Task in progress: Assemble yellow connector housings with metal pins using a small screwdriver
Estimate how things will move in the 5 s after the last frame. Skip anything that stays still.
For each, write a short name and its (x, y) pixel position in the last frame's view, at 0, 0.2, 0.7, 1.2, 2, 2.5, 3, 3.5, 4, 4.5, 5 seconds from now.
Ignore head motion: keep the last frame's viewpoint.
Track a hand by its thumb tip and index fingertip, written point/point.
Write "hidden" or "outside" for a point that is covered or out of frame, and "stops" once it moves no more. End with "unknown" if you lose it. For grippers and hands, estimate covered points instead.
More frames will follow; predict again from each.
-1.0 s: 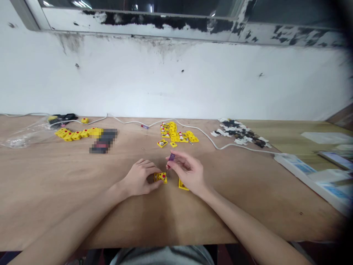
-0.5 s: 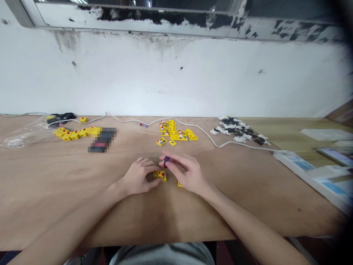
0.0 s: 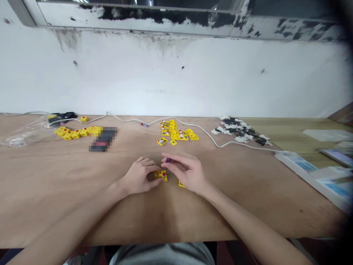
small screwdriver with purple and red handle: (168, 163) (168, 163) (170, 161) (170, 163) (172, 161) (170, 161) (169, 164) (168, 159) (186, 161) (179, 157) hidden
yellow connector housing with metal pins: (161, 175) (161, 176) (161, 175) (161, 175) (161, 175) (161, 175) (161, 175) (162, 177) (158, 171) (155, 168) (153, 163)
yellow connector cover: (181, 183) (181, 183) (181, 183) (181, 183) (181, 183) (181, 183) (181, 183) (181, 183) (181, 183) (182, 179) (170, 161)
left hand: (163, 180)/(163, 173) (163, 180)/(164, 173) (163, 180)/(164, 173) (162, 180)/(164, 173) (162, 180)/(165, 173) (162, 180)/(164, 173) (163, 180)/(164, 173) (160, 183)/(166, 174) (155, 173)/(161, 166) (154, 172)/(157, 164) (153, 168)/(154, 158)
right hand: (167, 164)/(162, 155) (170, 162)/(162, 153) (170, 162)/(163, 150) (171, 163)/(161, 154) (171, 163)/(162, 150) (170, 165)/(160, 153) (167, 167)/(160, 154) (166, 159)/(163, 152) (181, 147)/(180, 147) (187, 181)/(178, 174) (170, 165)/(167, 160)

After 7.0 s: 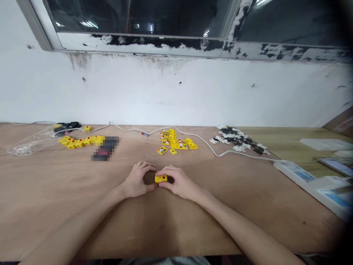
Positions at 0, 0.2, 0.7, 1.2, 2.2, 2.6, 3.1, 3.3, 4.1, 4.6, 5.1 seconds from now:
small screwdriver with purple and red handle: hidden hidden hidden hidden (173, 168) (171, 157) (168, 160) (167, 161) (169, 162) (177, 164) (179, 166)
left hand: (157, 185)/(157, 174) (158, 186)/(158, 175) (158, 186)/(157, 176) (143, 156)/(144, 153) (147, 161)/(144, 162) unknown
right hand: (160, 184)/(155, 177) (160, 185)/(156, 175) (161, 186)/(158, 175) (164, 177)/(160, 170) (176, 161)/(176, 157) (180, 156)/(183, 154) (177, 162)/(183, 161) (176, 163)/(182, 162) (176, 166)/(183, 163) (181, 162)/(186, 158) (182, 161)/(187, 156)

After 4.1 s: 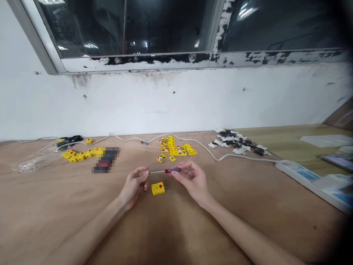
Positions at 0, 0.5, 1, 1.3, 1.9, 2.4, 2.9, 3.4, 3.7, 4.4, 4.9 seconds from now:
small screwdriver with purple and red handle: (167, 171) (174, 172) (176, 174) (175, 173) (172, 174) (165, 173) (164, 172) (165, 172) (166, 171) (169, 172) (166, 175)
left hand: (150, 172)/(147, 169) (153, 184)/(152, 176) (161, 195)/(161, 186) (162, 196)/(161, 187) (161, 198)/(160, 188) (162, 194)/(163, 188) (163, 189)/(163, 190) (162, 189)/(162, 190) (162, 190)/(162, 191) (161, 189)/(164, 189) (160, 189)/(160, 192)
right hand: (173, 174)/(180, 171) (177, 170)/(183, 165) (179, 169)/(183, 164) (178, 169)/(183, 164) (173, 171)/(178, 165) (168, 170)/(164, 162) (163, 170)/(163, 162) (163, 172)/(160, 166) (166, 171)/(160, 163) (171, 169)/(167, 163) (167, 175)/(161, 169)

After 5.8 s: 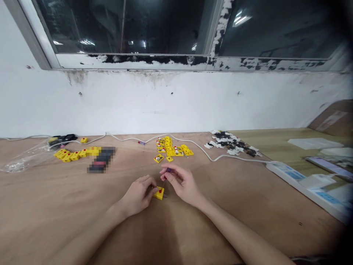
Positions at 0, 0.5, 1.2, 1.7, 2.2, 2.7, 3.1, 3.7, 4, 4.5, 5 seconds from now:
small screwdriver with purple and red handle: (165, 176) (165, 174) (163, 179) (160, 182) (160, 183) (161, 182) (161, 180) (161, 174) (161, 175) (159, 175) (153, 174)
right hand: (167, 173)/(161, 167) (166, 174)/(163, 166) (165, 178)/(161, 171) (162, 183)/(156, 176) (163, 183)/(156, 176) (163, 181)/(157, 174) (164, 179)/(157, 172) (163, 173)/(158, 165) (162, 174)/(155, 166) (160, 174)/(153, 168) (151, 173)/(144, 166)

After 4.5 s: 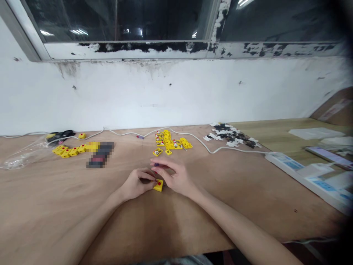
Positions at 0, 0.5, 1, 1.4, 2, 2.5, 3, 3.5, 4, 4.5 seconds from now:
small screwdriver with purple and red handle: (157, 169) (151, 168) (153, 167) (158, 163) (150, 173) (151, 170) (156, 167) (151, 172) (158, 168) (155, 172)
right hand: (158, 168)/(151, 161) (149, 167)/(141, 160) (154, 164)/(149, 168) (152, 166)/(160, 168) (161, 171)/(151, 174) (152, 162)/(145, 167) (156, 160)/(157, 165) (154, 166)/(144, 168) (166, 164)/(166, 169) (158, 169)/(160, 167)

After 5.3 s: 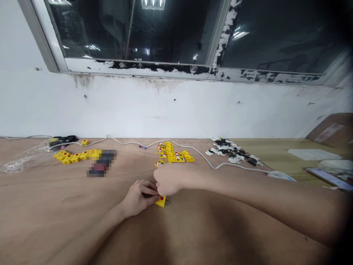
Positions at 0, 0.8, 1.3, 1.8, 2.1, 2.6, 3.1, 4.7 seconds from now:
left hand: (162, 197)/(163, 199) (161, 198)/(162, 198) (160, 205)/(161, 193) (158, 208)/(162, 195) stops
right hand: (162, 191)/(166, 191) (162, 191)/(159, 184) (161, 190)/(164, 190) (164, 189)/(168, 190) (169, 186)/(168, 188) (166, 188)/(165, 188) unknown

